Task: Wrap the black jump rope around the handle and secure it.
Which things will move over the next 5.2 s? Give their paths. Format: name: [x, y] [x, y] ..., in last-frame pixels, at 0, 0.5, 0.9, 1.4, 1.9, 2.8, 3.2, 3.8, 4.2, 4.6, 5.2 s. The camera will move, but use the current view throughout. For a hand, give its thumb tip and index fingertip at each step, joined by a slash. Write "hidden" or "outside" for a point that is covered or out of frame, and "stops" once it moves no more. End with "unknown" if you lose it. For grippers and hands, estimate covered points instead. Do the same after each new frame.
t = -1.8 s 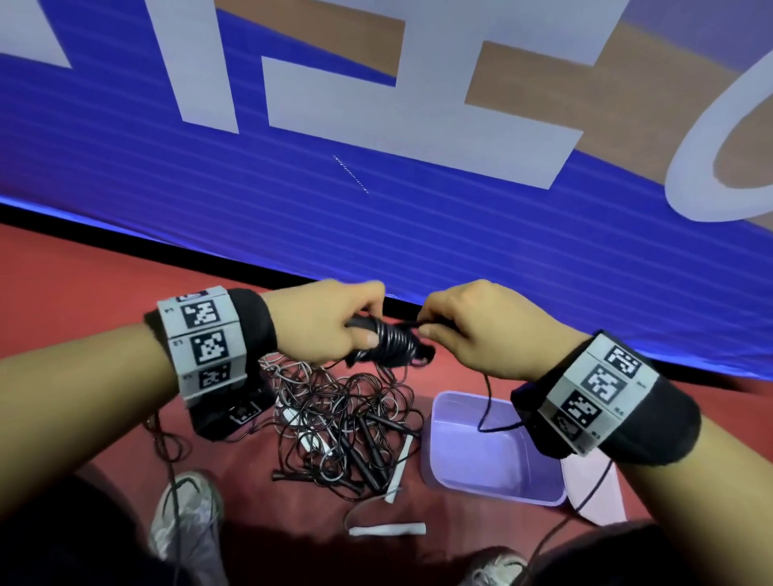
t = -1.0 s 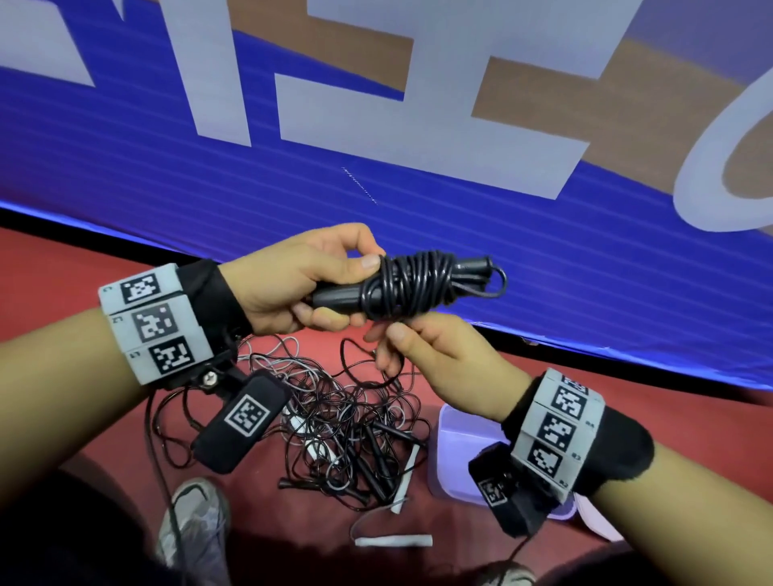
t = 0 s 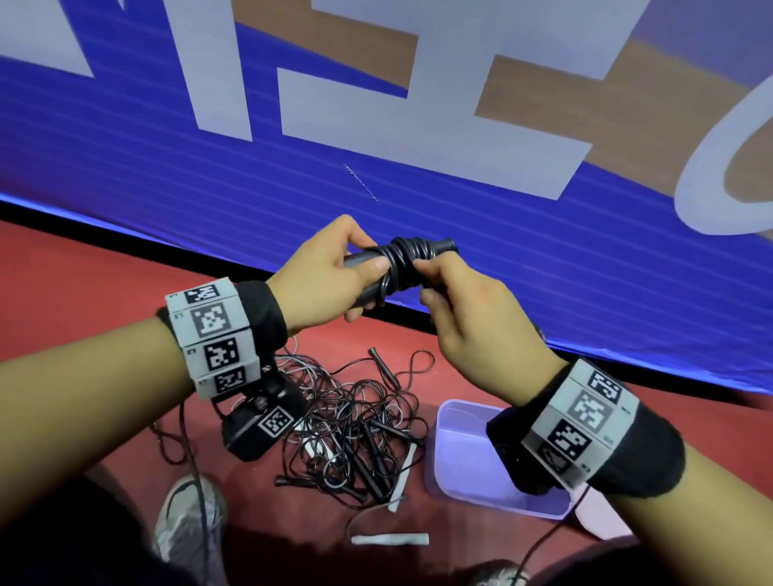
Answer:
black jump rope: [403, 263] [420, 248] [425, 347] [415, 359] [409, 292] [430, 276] [411, 292] [414, 270] [418, 279] [419, 273] [420, 280]
left hand: [381, 258]/[367, 252] [387, 234]/[371, 240] [410, 323]/[400, 317] [395, 349]/[400, 334] [394, 295]/[411, 246] [421, 267]/[420, 249] [401, 272]/[403, 235] [404, 276]/[388, 225] [407, 278]/[388, 241] [403, 266]/[388, 204] [401, 280]/[403, 254]
right hand: [427, 289]/[416, 270] [407, 306]/[410, 312] [422, 359]/[420, 363] [436, 327]/[431, 331] [423, 290]/[425, 290] [433, 276]/[430, 248] [414, 302]/[407, 269] [416, 282]/[435, 255] [426, 275]/[430, 254] [426, 266]/[435, 261] [415, 286]/[433, 286]

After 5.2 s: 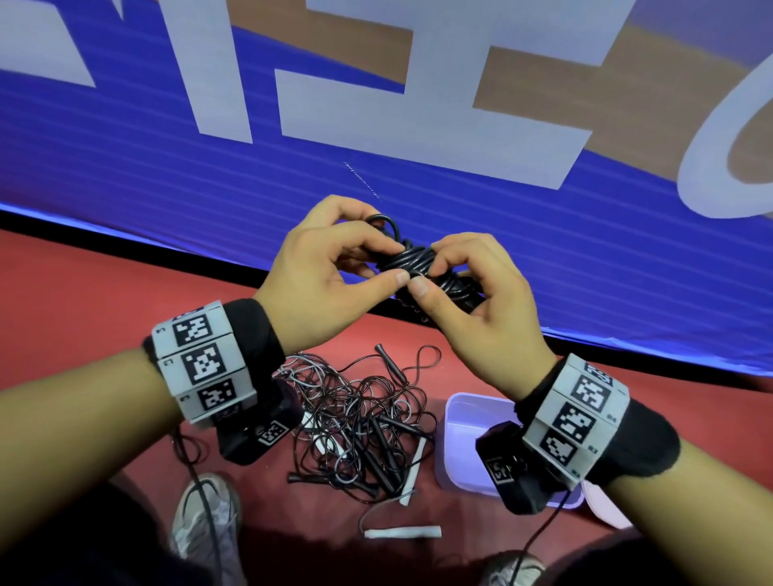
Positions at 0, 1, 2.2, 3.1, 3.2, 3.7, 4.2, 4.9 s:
black jump rope: [423, 272] [407, 286] [412, 292] [406, 307] [408, 305] [411, 309] [410, 313] [417, 307]
left hand: [404, 273]/[405, 246] [390, 288]/[387, 291] [387, 298]/[395, 291] [397, 321]/[388, 308] [394, 314]/[385, 303] [387, 310]/[374, 302] [396, 320]/[391, 299] [397, 305]/[389, 300]
right hand: [418, 278]/[436, 277] [396, 300]/[401, 284] [405, 299]/[414, 285] [395, 318]/[396, 286] [395, 315]/[395, 282] [392, 322]/[389, 289] [410, 295]/[414, 288] [408, 321]/[409, 289]

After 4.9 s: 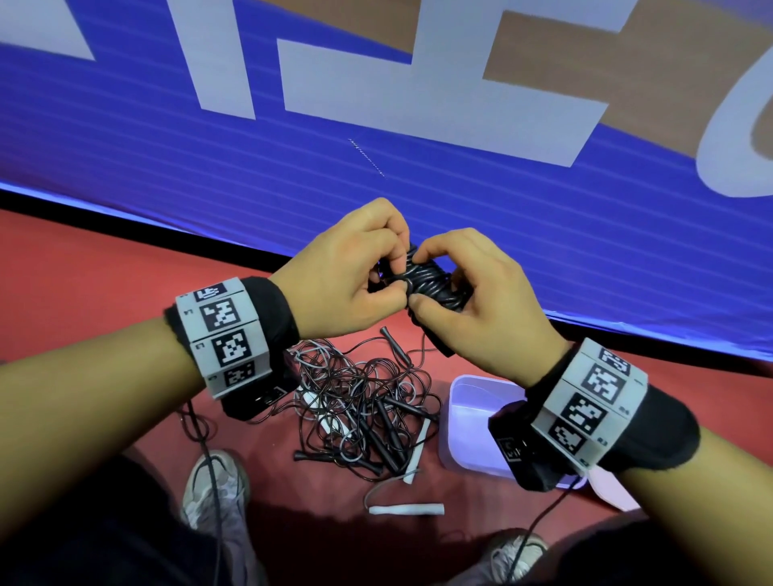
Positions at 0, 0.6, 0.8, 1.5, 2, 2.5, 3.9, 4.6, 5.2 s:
black jump rope: [423, 284] [422, 288] [419, 288] [419, 289] [428, 271] [433, 271] [433, 281] [438, 257] [440, 255]
left hand: [402, 282]/[394, 276] [398, 287]/[401, 283] [398, 287]/[402, 277] [403, 284]/[393, 277] [406, 256]/[401, 252] [404, 269]/[407, 252] [408, 276]/[409, 267] [396, 246]/[404, 245] [401, 240]/[393, 241]
right hand: [414, 298]/[415, 265] [402, 296]/[419, 277] [404, 294]/[420, 275] [412, 284]/[414, 273] [402, 320]/[420, 251] [411, 300]/[431, 249] [416, 314]/[425, 267] [443, 249]/[465, 237] [439, 251]/[443, 217]

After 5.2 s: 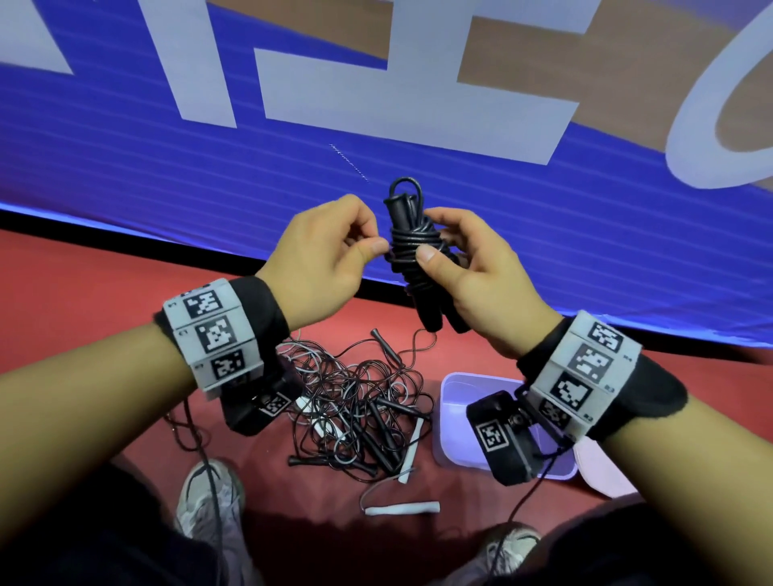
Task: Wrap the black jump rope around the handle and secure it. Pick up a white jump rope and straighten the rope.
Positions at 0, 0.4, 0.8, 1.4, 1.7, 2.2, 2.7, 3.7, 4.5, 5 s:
black jump rope: [418, 254] [413, 253] [417, 256] [436, 231] [417, 248] [405, 293] [426, 241] [433, 287] [478, 486] [454, 487]
left hand: [380, 241]/[371, 242] [380, 244]/[372, 256] [396, 241]/[390, 263] [363, 238]/[365, 259] [358, 243]/[380, 246] [391, 276]/[364, 287] [387, 244]/[349, 268] [401, 266]/[392, 236] [434, 473]/[442, 439] [415, 502]/[418, 489]
right hand: [416, 249]/[419, 217] [399, 269]/[418, 218] [417, 297]/[419, 253] [431, 290]/[429, 249] [401, 282]/[414, 256] [394, 333]/[403, 266] [406, 272]/[439, 258] [418, 325]/[443, 291] [498, 529]/[486, 487] [470, 515]/[484, 490]

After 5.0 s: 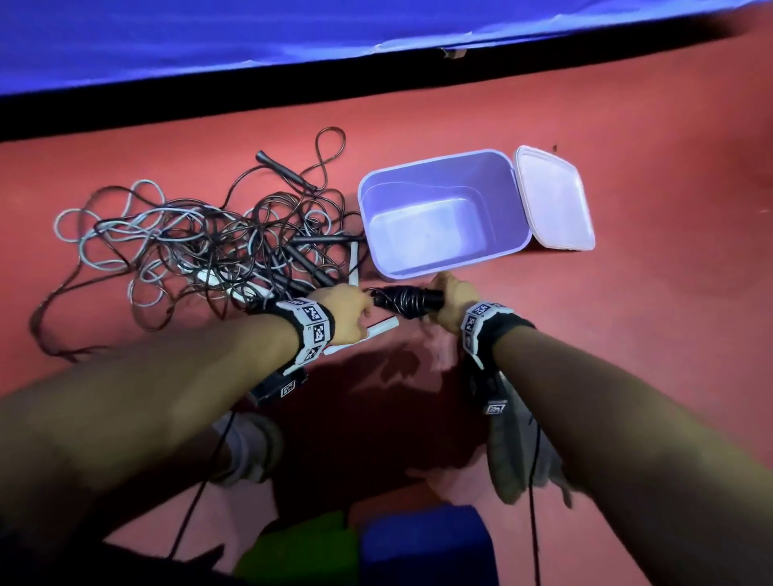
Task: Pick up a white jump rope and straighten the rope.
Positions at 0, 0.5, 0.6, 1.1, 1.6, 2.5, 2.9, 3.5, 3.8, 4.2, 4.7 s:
white-handled jump rope with grey cord: [366, 333] [366, 333] [361, 322] [328, 285] [286, 82] outside outside outside outside outside outside
left hand: [367, 330]/[369, 316] [343, 363]/[345, 350] [340, 368]/[339, 354] [299, 288]/[314, 280] [230, 142]/[232, 154] outside/[147, 23] [79, 75]/[94, 118] outside/[107, 23] [153, 6]/[165, 58] [63, 32]/[81, 101] outside
right hand: [429, 319]/[439, 290] [407, 333]/[414, 324] [392, 340]/[391, 328] [331, 298]/[331, 294] [312, 144]/[323, 151] outside outside outside outside outside outside

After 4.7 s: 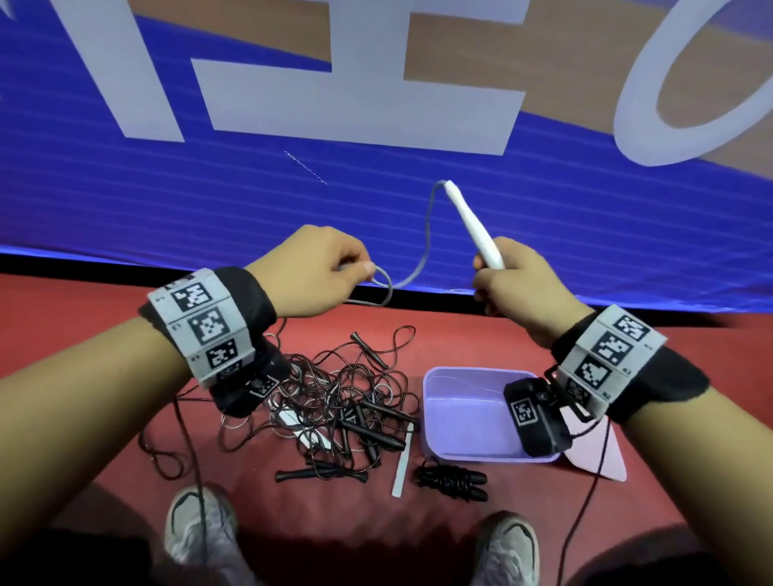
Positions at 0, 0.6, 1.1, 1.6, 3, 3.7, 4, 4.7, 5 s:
white-handled jump rope with grey cord: [477, 230] [534, 172] [476, 224] [526, 172] [567, 177] [446, 231] [559, 153] [425, 248] [514, 167]
left hand: [372, 260]/[367, 279] [353, 308]/[342, 334] [385, 280]/[378, 294] [360, 312]/[351, 332] [346, 288]/[345, 302] [385, 305]/[366, 318] [343, 321]/[333, 334] [393, 288]/[388, 307] [366, 309]/[356, 329]
right hand: [482, 279]/[475, 270] [498, 227]/[517, 226] [457, 269]/[473, 270] [490, 222]/[512, 230] [541, 223]/[559, 222] [432, 282]/[452, 284] [505, 218]/[532, 221] [415, 295]/[432, 297] [482, 238]/[502, 234]

